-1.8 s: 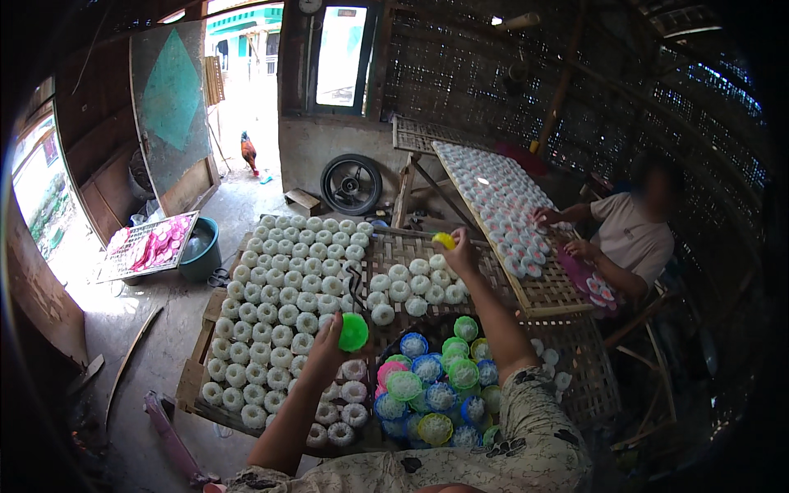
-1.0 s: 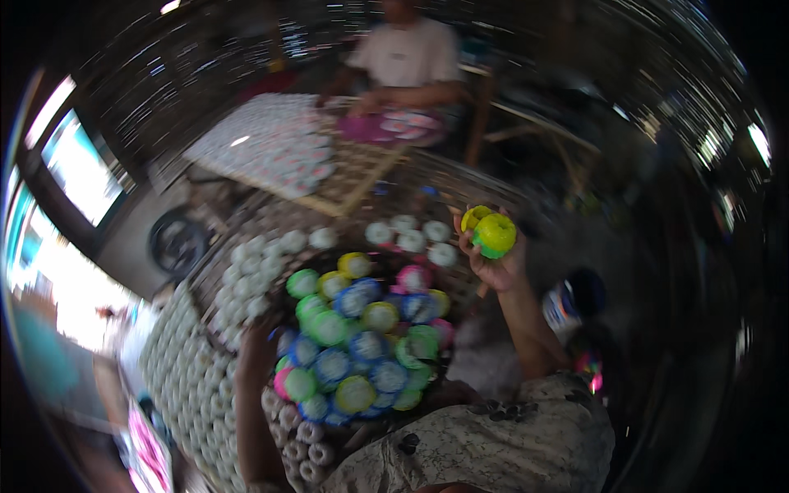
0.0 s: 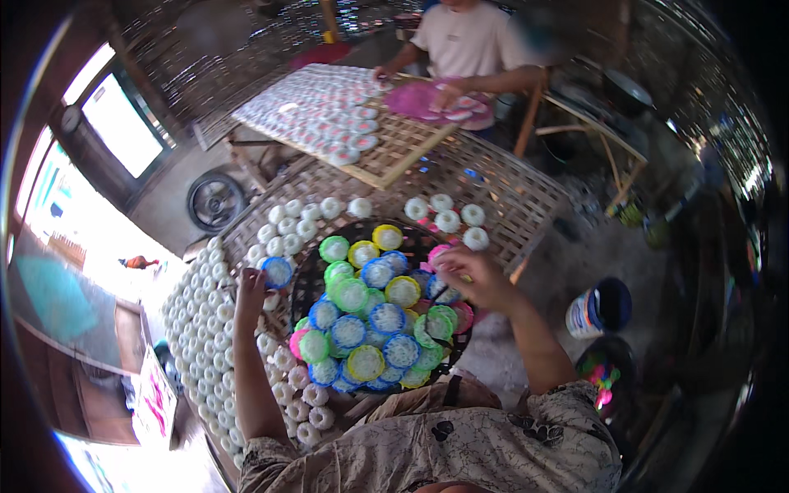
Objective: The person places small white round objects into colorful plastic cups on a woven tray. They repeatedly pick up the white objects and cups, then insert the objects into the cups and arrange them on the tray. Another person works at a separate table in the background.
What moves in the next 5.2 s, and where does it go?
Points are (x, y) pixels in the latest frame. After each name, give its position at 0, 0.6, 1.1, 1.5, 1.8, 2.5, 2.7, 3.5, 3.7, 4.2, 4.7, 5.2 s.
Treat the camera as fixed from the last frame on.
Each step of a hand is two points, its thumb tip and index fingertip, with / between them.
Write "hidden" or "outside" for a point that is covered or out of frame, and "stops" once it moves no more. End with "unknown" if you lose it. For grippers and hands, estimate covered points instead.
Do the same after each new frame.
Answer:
blue plastic cup: (276, 272) (253, 303) (233, 344) (292, 288) (323, 239) (318, 247) (324, 209) (447, 219) (522, 242) hidden hidden hidden
green plastic cup: (351, 295) (353, 297) (451, 180) (467, 176) (406, 213) (422, 217) (438, 184) (465, 240) (532, 264) hidden hidden hidden
green plastic cup: (334, 249) (334, 249) (334, 249) (334, 249) (334, 249) (338, 237) (327, 198) (463, 215) hidden hidden hidden hidden
yellow plastic cup: (387, 237) (387, 237) (387, 237) (387, 237) (387, 237) (400, 228) (417, 167) (496, 212) (514, 224) hidden hidden hidden
green plastic cup: (339, 274) (339, 274) (339, 274) (339, 274) (339, 274) (339, 274) (339, 274) (339, 274) (339, 274) (339, 274) (342, 275) (307, 271)
blue plastic cup: hidden hidden (378, 274) (378, 274) (378, 274) (378, 274) (378, 274) (378, 274) (378, 274) (378, 274) (376, 273) (295, 250)
left hand: (261, 272)/(259, 275) (264, 312)/(246, 307) (213, 342)/(230, 325) (300, 284)/(298, 276) (329, 244)/(323, 233) (334, 230)/(327, 229) (333, 216)/(321, 206) (450, 218)/(448, 184) (427, 217)/(433, 186) (313, 229)/(317, 212) (344, 289)/(329, 287) (295, 277)/(294, 282)
right hand: (442, 279)/(435, 265) (363, 311)/(334, 291) (444, 180)/(451, 168) (461, 180)/(472, 166) (388, 199)/(400, 208) (405, 220)/(404, 211) (421, 179)/(424, 164) (471, 198)/(443, 199) (544, 226)/(517, 213) (635, 366)/(623, 349) (384, 268)/(380, 254) (379, 265)/(378, 258)

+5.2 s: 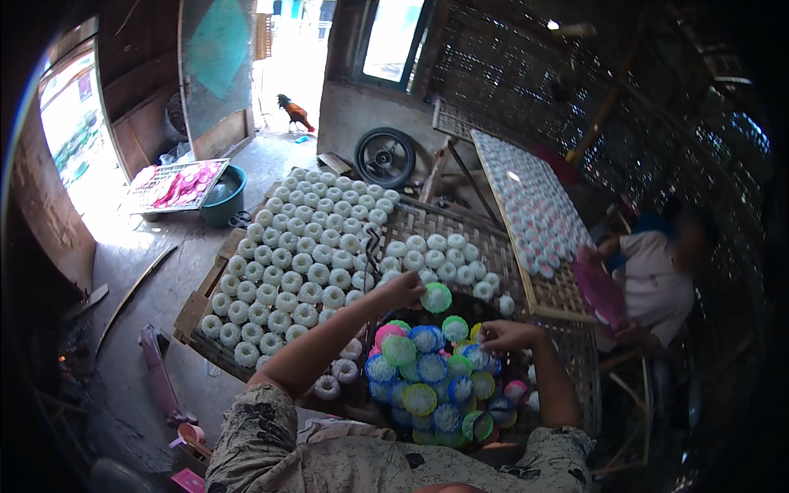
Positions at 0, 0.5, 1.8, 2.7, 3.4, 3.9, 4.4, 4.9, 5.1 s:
green plastic cup: (435, 297) (405, 222) (323, 312) stops
blue plastic cup: (453, 280) (428, 216) (341, 350) stops
pink plastic cup: (388, 336) (388, 336) (385, 338) (440, 233) (443, 274) (446, 313) (445, 307) (331, 339) (326, 358)
green plastic cup: (398, 349) (398, 349) (398, 349) (403, 346) (398, 206) (401, 200) (340, 289) (317, 311) (316, 312)
left hand: (425, 291)/(418, 291) (398, 232)/(398, 216) (324, 306)/(319, 288) (398, 366)/(403, 328) (409, 209)/(400, 198) (413, 212)/(403, 194) (350, 288)/(346, 276) (307, 293)/(303, 283) (328, 310)/(326, 293)
right hand: (481, 351)/(481, 345) (429, 231)/(436, 219) (393, 335)/(391, 327) (442, 232)/(446, 223) (414, 348)/(407, 329) (435, 322)/(427, 314) (445, 316)/(440, 300) (342, 355)/(336, 345) (395, 329)/(393, 318)

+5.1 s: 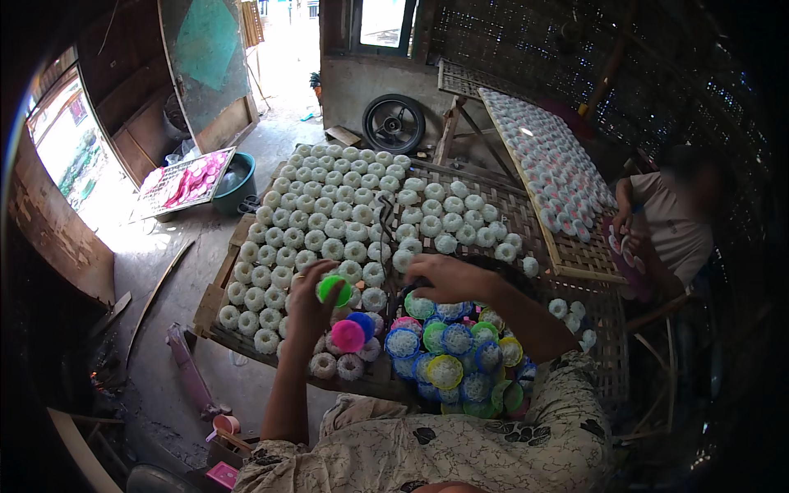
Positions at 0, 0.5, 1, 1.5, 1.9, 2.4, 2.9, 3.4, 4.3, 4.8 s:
green plastic cup: (337, 295) (337, 295) (337, 295) (337, 295) (337, 295) (337, 295) (337, 295) (337, 295) (330, 299) (267, 316)
green plastic cup: (332, 290) (335, 288) (335, 288) (335, 288) (335, 288) (335, 288) (335, 288) (335, 288) (332, 295) (272, 310)
green plastic cup: (420, 304) (419, 307) (432, 250) (434, 243) (437, 235) (436, 251) (300, 256) (283, 285) (249, 320) hidden
blue plastic cup: (454, 308) (459, 310) (467, 280) (486, 228) (506, 213) (449, 234) (306, 280) (287, 306) (255, 338) (292, 329)
green plastic cup: (491, 293) (491, 293) (491, 293) (491, 293) (491, 293) (491, 293) (475, 293) (514, 208) (333, 291) (277, 305)
left hand: (345, 286)/(341, 269) (420, 298)/(422, 288) (418, 245)/(414, 244) (430, 254)/(427, 235) (433, 243)/(431, 223) (415, 218)/(440, 231) (295, 248)/(300, 247) (263, 279)/(287, 273) (234, 325)/(243, 309) (263, 306)/(292, 296)
right hand: (416, 300)/(413, 289) (460, 309)/(453, 298) (471, 274)/(470, 267) (479, 235)/(490, 228) (505, 213)/(516, 209) (467, 233)/(468, 224) (472, 306)/(469, 280) (502, 213)/(517, 206) (343, 285)/(334, 277) (303, 302)/(301, 282)

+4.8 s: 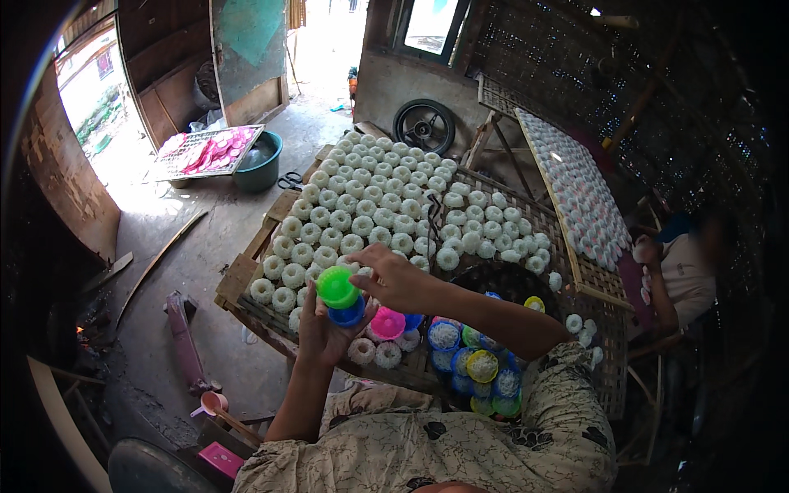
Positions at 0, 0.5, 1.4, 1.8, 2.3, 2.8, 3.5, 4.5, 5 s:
dark woven basket with handles: (496, 335) (496, 335) (496, 335) (496, 335) (496, 335) (496, 335) (496, 335) (496, 335) (510, 348)
green plastic cup: (338, 291) (330, 283) (444, 281) (562, 300) hidden hidden hidden hidden hidden
blue plastic cup: (412, 319) (423, 304) (442, 277) (529, 298) hidden hidden hidden hidden hidden
pink plastic cup: (387, 323) (404, 314) (457, 270) (550, 302) hidden hidden hidden hidden hidden
green plastic cup: (338, 286) (330, 278) (450, 279) (565, 301) hidden hidden hidden hidden hidden
green plastic cup: hidden hidden (422, 264) (511, 293) (592, 438) hidden hidden hidden hidden
blue plastic cup: (345, 309) (336, 299) (423, 283) (518, 294) (596, 448) hidden hidden hidden hidden
green plastic cup: (337, 282) (332, 274) (444, 277) (541, 299) hidden hidden hidden hidden hidden
left hand: (309, 283)/(340, 276) (303, 270)/(336, 267) (397, 264)/(414, 250) (481, 301)/(497, 280) (580, 374)/(579, 351) (600, 358)/(597, 341) (478, 321)/(485, 302) (431, 262)/(428, 264) (397, 240)/(400, 224)
right hand: (360, 283)/(356, 263) (410, 334)/(385, 309) (428, 306)/(449, 247) (506, 324)/(558, 274) (593, 457)/(602, 436) outside (541, 394)/(540, 381) (627, 398)/(632, 383) (651, 372)/(656, 370)

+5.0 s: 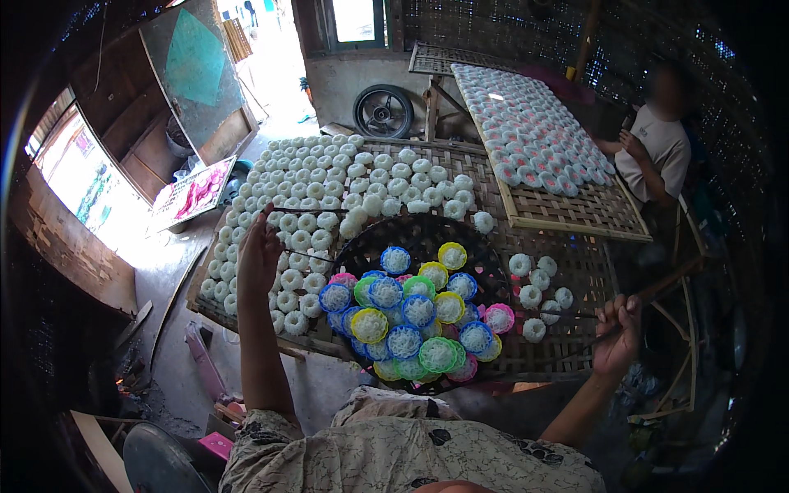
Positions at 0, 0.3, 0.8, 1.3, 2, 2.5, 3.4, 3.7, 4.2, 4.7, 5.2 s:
blue plastic cup: (461, 286) (461, 286) (461, 286) (461, 286) (461, 286) (451, 289) (491, 230) (505, 228) (550, 234) (545, 247) (539, 260)
blue plastic cup: (394, 260) (394, 260) (394, 260) (394, 260) (394, 260) (394, 260) (377, 280) (416, 233) (507, 204) (422, 201) (399, 256)
pink plastic cup: (498, 318) (498, 318) (498, 318) (498, 318) (498, 318) (498, 318) (498, 318) (498, 318) (498, 318) (490, 306) (526, 238)
yellow plastic cup: (452, 255) (452, 255) (452, 255) (452, 255) (452, 255) (452, 255) (452, 255) (452, 255) (452, 255) (452, 255) (431, 264)
left hand: (261, 219)/(272, 205) (252, 246)/(254, 224) (273, 274)/(260, 238) (256, 303)/(240, 267) (350, 274)/(348, 238) (310, 263)/(305, 255) (368, 269)/(361, 268) (407, 229)/(404, 231) (494, 214)/(499, 194) (413, 172)/(425, 186) (417, 257)/(412, 250)
right hand: (622, 311)/(631, 307) (617, 289)/(625, 288) (622, 251)/(628, 253) (569, 333)/(572, 329) (511, 371)/(508, 377) (458, 283)/(464, 280) (490, 237)/(497, 221) (500, 239)/(511, 221) (542, 239)/(558, 227) (489, 299)/(494, 294) (525, 239)/(531, 230)

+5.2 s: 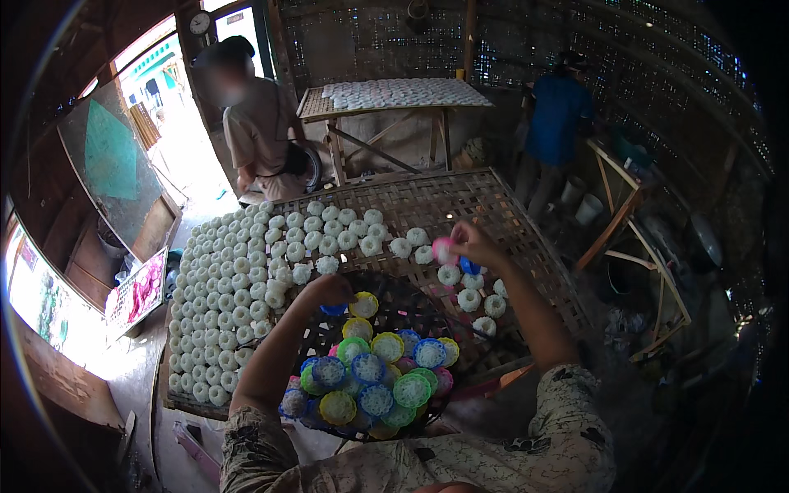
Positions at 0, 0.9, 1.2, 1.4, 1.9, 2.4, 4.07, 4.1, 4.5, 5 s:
blue plastic cup: (469, 264) (542, 285) (518, 308) (507, 322) (539, 338) outside hidden hidden hidden hidden
blue plastic cup: (333, 307) (450, 296) (503, 288) (505, 309) (530, 308) (576, 484) hidden hidden hidden hidden
pink plastic cup: (445, 250) (535, 255) (538, 291) (537, 293) (579, 319) hidden hidden hidden hidden hidden
yellow plastic cup: (364, 304) (420, 198) (531, 283) (534, 304) (562, 325) outside hidden hidden hidden hidden
yellow plastic cup: (357, 329) hidden hidden hidden hidden hidden (426, 277) (427, 274) (398, 238) (308, 350)
blue plastic cup: (429, 354) (429, 354) (429, 354) (429, 354) (429, 354) (429, 354) (441, 322) (448, 307) (481, 236) (399, 319)
left hand: (353, 301)/(347, 296) (420, 214)/(415, 194) (511, 296)/(522, 269) (513, 313)/(528, 291) (487, 262)/(500, 238) (356, 196)/(362, 182) (426, 284)/(418, 265) (428, 281)/(419, 262) (390, 243)/(386, 225) (323, 327)/(325, 329)
right hand: (448, 250)/(451, 239) (544, 254)/(528, 253) (536, 282)/(514, 274) (523, 292)/(507, 284) (562, 320)/(554, 298) outside/(575, 491) (449, 319)/(448, 308) (457, 303)/(458, 292) (476, 245)/(485, 234) (367, 314)/(376, 311)

